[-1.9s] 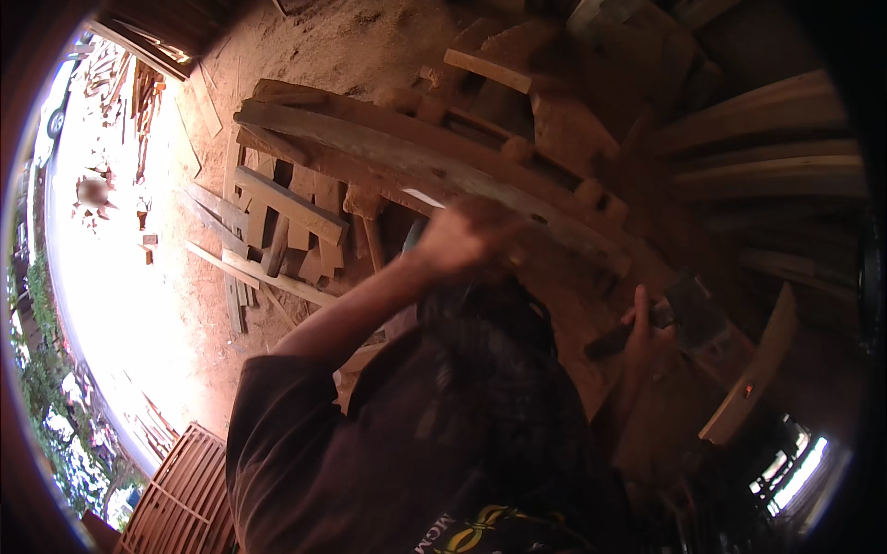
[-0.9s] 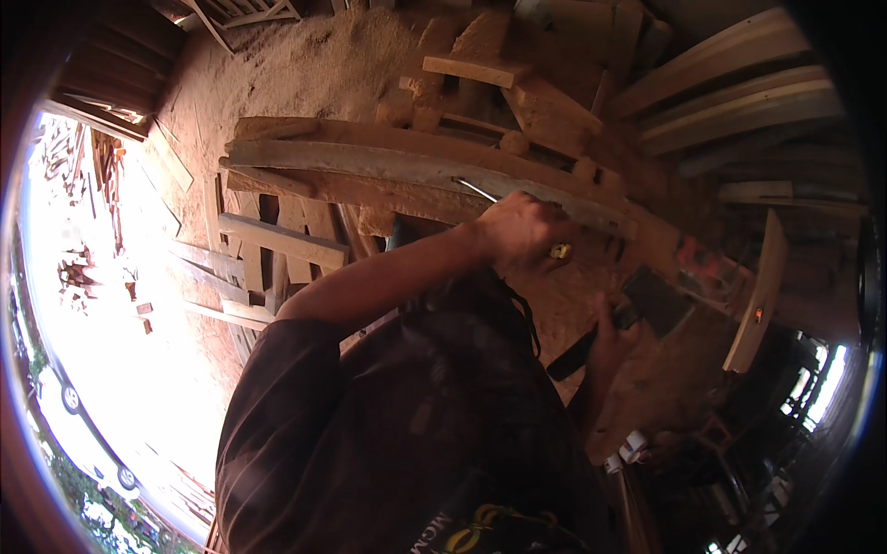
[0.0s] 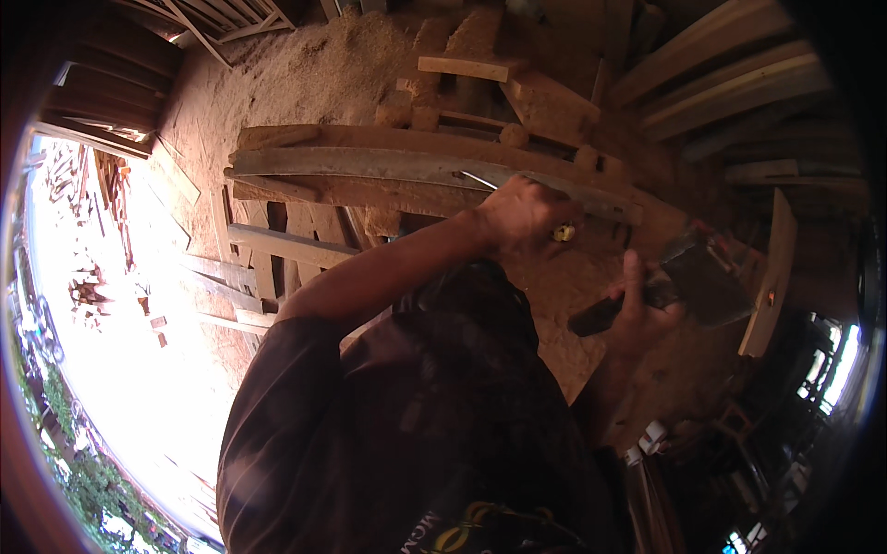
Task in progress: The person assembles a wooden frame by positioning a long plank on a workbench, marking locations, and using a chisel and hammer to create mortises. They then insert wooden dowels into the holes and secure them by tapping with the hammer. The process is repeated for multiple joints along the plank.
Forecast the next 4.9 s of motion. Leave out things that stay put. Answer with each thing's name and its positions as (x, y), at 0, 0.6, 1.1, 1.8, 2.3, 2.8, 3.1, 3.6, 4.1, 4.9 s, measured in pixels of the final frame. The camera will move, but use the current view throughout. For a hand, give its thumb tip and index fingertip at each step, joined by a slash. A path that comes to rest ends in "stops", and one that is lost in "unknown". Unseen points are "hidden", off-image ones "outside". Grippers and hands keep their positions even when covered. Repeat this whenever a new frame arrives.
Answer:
yellow-handled screwdriver: (520, 205) (519, 204) (519, 188) (518, 173) (509, 173) (341, 149) (308, 164) (369, 184) (421, 245) (345, 170)
black-handled hatchet: (665, 291) (665, 289) (681, 305) (601, 203) (603, 207) (635, 250) (646, 239) stops
long wooden plank with mortises: (441, 168) (441, 168) (441, 168) (441, 168) (441, 168) (479, 179) (492, 184) (472, 185) (440, 187) (440, 187)
dark metal chisel: (619, 233) (619, 233) (619, 233) (619, 233) (619, 233) (619, 233) (619, 233) hidden hidden (458, 197)
left hand: (567, 233)/(569, 219) (571, 229)/(570, 216) (568, 207)/(570, 190) (559, 185)/(556, 172) (549, 186)/(544, 174) (329, 115)/(332, 138) (342, 138)/(344, 146) (398, 180)/(385, 166) (440, 248)/(441, 230) (375, 170)/(359, 148)
right hand: (629, 252)/(634, 264) (631, 252)/(635, 265) (621, 245)/(630, 251) (592, 199)/(615, 195) (573, 221)/(601, 204) (624, 237)/(644, 231) (620, 237)/(646, 229) (595, 235)/(618, 217) (585, 236)/(594, 224) (470, 193)/(444, 204)

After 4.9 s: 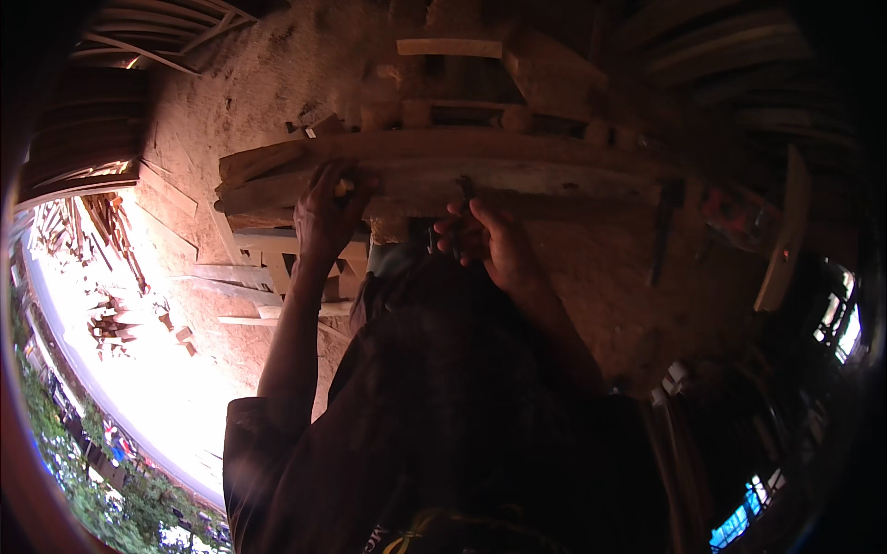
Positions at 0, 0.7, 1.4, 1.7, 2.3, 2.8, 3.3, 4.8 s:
right hand: (479, 197)/(452, 209) (461, 199)/(442, 218) (470, 193)/(446, 209) (464, 195)/(450, 220) (464, 197)/(443, 218) (470, 192)/(448, 215) (457, 201)/(451, 223) (471, 185)/(446, 218)

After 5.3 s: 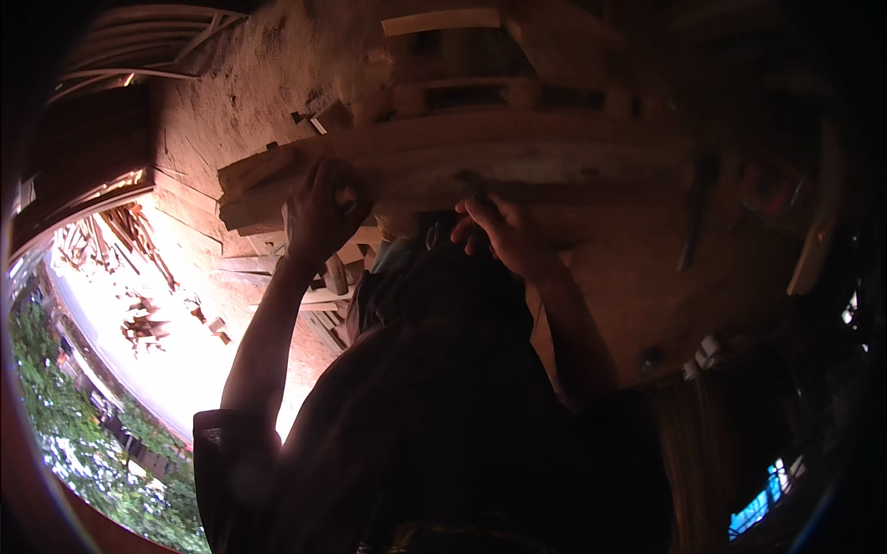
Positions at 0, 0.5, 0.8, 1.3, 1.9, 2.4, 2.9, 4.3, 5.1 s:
yellow-handled screwdriver: (344, 197) (357, 196) (359, 197) (357, 199) (353, 192) (357, 181) (355, 185) (334, 196) (381, 176)
long wooden plank with mortises: (452, 169) (452, 169) (452, 169) (452, 169) (452, 169) (452, 169) (452, 169) (452, 169) (469, 150)
dark metal chisel: (475, 205) (491, 204) (493, 204) (486, 203) (483, 198) (485, 198) (477, 200) (515, 237) hidden
left hand: (369, 194)/(349, 172) (375, 196)/(355, 171) (375, 197)/(357, 171) (373, 198)/(356, 170) (373, 191)/(353, 168) (376, 188)/(353, 162) (373, 192)/(352, 162) (361, 199)/(342, 168) (540, 182)/(548, 140)
right hand: (468, 199)/(460, 214) (481, 199)/(478, 218) (486, 193)/(481, 217) (474, 192)/(466, 218) (468, 194)/(476, 209) (475, 188)/(467, 207) (477, 180)/(463, 209) (490, 258)/(494, 231) (645, 203)/(656, 192)

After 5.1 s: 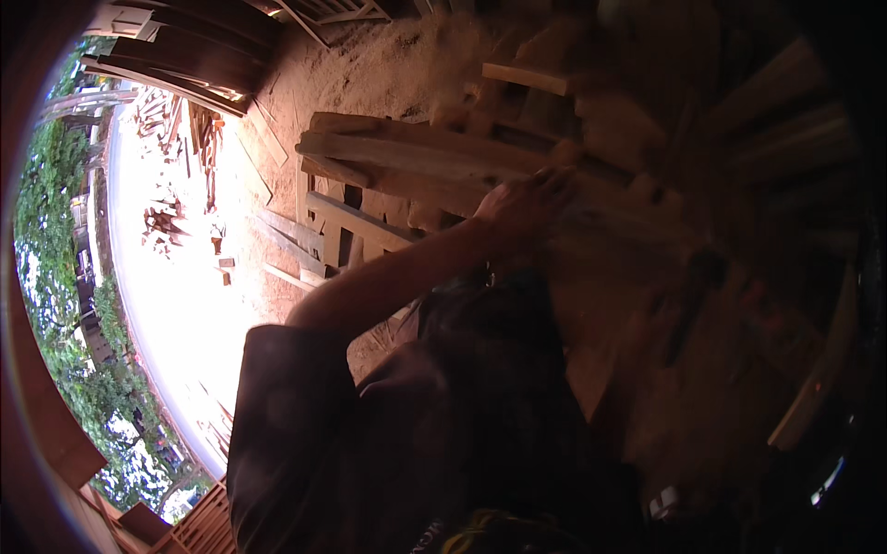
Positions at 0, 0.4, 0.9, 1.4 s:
yellow-handled screwdriver: (430, 148) (464, 137) (298, 157) (405, 249)
long wooden plank with mortises: (506, 180) (548, 132) (447, 105) (505, 206)
left hand: (551, 221)/(569, 188) (493, 162)/(490, 115) (214, 88)/(231, 76) (402, 169)/(403, 178)
right hand: (644, 290)/(659, 287) (594, 307)/(605, 300) (648, 247)/(637, 226) (669, 291)/(668, 288)

